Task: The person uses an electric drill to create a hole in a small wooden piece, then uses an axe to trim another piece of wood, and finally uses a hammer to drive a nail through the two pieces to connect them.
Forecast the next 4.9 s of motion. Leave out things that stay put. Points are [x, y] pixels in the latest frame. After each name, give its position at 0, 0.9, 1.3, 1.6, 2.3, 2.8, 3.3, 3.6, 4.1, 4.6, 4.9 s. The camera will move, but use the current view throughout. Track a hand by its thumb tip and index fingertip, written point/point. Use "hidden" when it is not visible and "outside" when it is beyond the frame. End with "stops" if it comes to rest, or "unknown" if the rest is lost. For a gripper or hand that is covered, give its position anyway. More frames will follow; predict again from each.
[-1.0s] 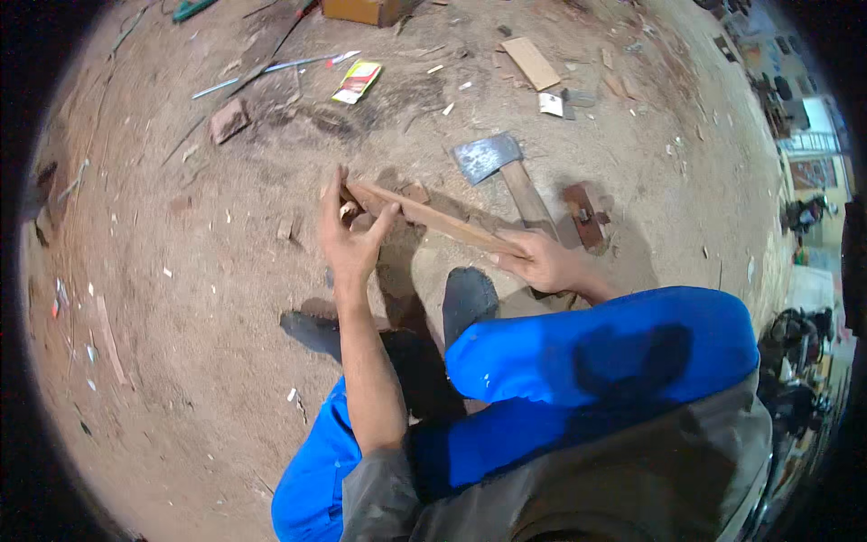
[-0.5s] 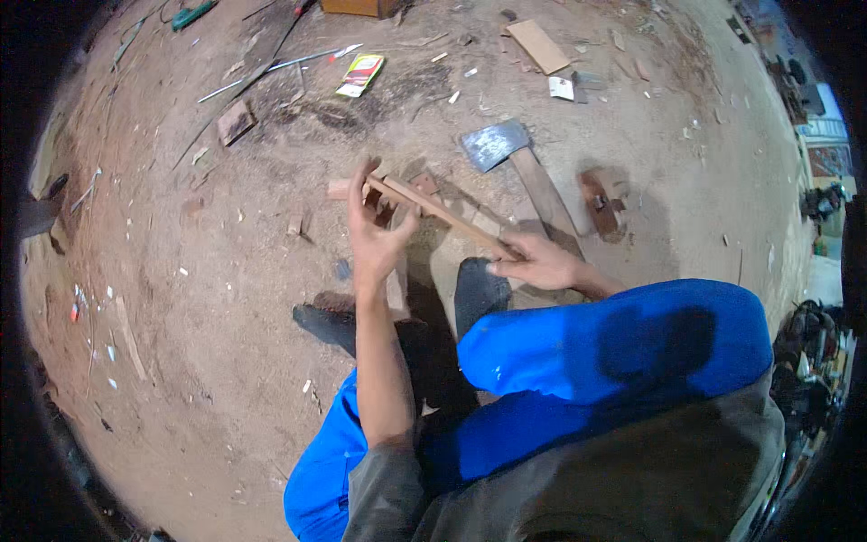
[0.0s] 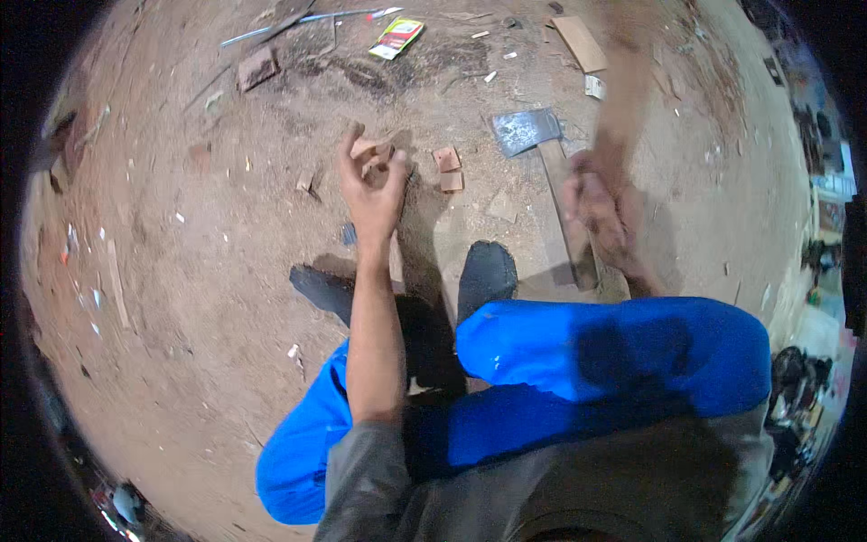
long wooden strip: [616, 122] [517, 171] [508, 166] [472, 218] [467, 218] [419, 215] [365, 219] [374, 221] [378, 223] [363, 233] [362, 236]
short rectangular wooden piece: [461, 148] [519, 128] [510, 141] [503, 152] stops
left hand: [403, 155]/[359, 125] [401, 159]/[402, 154] [434, 169]/[432, 171] [431, 157]/[442, 160] [398, 150]/[420, 159] [339, 149]/[359, 153] [305, 153]/[314, 158] [327, 154]/[330, 161] [326, 150]/[329, 149] [314, 163]/[328, 150] [296, 165]/[331, 160]
right hand: [580, 190]/[565, 191] [523, 219]/[525, 236] [514, 225]/[514, 238] [496, 268]/[492, 284] [497, 270]/[497, 288] [510, 245]/[505, 242] [565, 202]/[580, 179] [556, 207]/[576, 184] [552, 209]/[576, 184] stops

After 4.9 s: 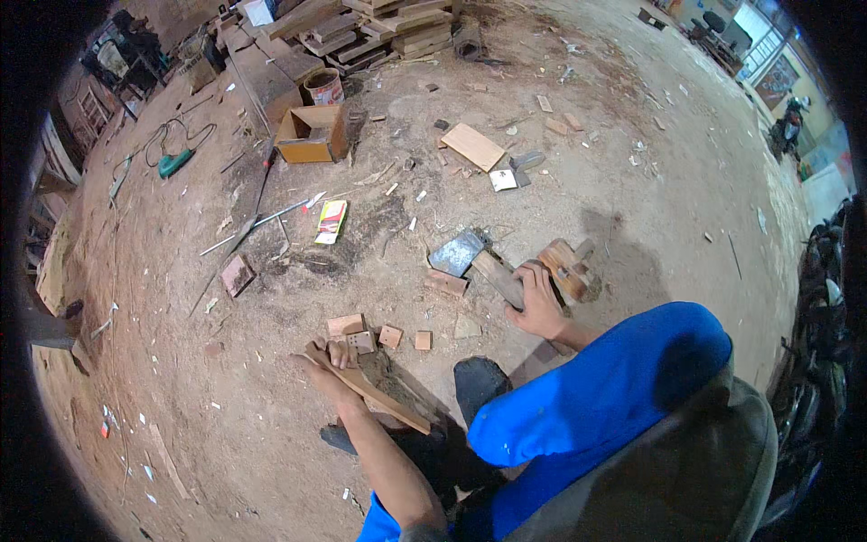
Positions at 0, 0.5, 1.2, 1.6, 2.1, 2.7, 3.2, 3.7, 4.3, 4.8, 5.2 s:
long wooden strip: [366, 390] [364, 389] [370, 364] [372, 357] [376, 353] [402, 346] [384, 351] [321, 338] [398, 307] [352, 336] [323, 256]
left hand: [295, 352]/[320, 341] [282, 380]/[303, 369] [300, 347]/[315, 344] [312, 330]/[325, 325] [321, 326]/[330, 325] [339, 328]/[337, 326] [333, 330]/[333, 322] [343, 340]/[327, 339] [423, 318]/[397, 314] [366, 385]/[333, 385] outside
right hand: [510, 305]/[519, 273] [517, 300]/[524, 270] [529, 290]/[529, 257] [531, 291]/[527, 263] [529, 293]/[522, 261] [514, 295]/[501, 262] [512, 292]/[494, 259] [494, 280]/[456, 251] [399, 293]/[385, 289] [353, 279]/[341, 267] [316, 205]/[297, 206]

